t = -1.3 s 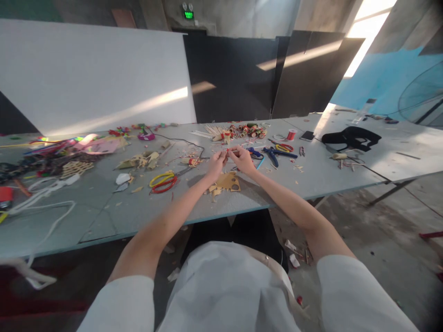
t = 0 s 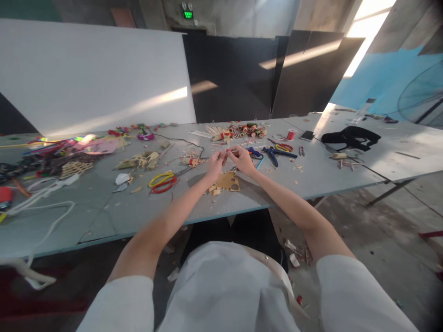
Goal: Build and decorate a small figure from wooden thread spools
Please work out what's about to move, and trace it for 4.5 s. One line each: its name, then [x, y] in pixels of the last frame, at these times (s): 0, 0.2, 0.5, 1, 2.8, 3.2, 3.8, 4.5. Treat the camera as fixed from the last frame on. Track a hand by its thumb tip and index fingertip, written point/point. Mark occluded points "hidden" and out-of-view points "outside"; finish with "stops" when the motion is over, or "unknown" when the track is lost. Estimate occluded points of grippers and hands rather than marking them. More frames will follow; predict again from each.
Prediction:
scissors with yellow and red handles: [281, 147] [281, 147] [281, 147] [281, 147] [297, 141] [311, 147] [256, 163] [246, 164]
right hand: [226, 152]/[229, 153] [226, 151]/[229, 153] [227, 151]/[230, 154] [230, 152]/[231, 153] [299, 142]/[301, 144] [303, 151]/[310, 155] [256, 164]/[263, 157] [248, 166]/[252, 160]

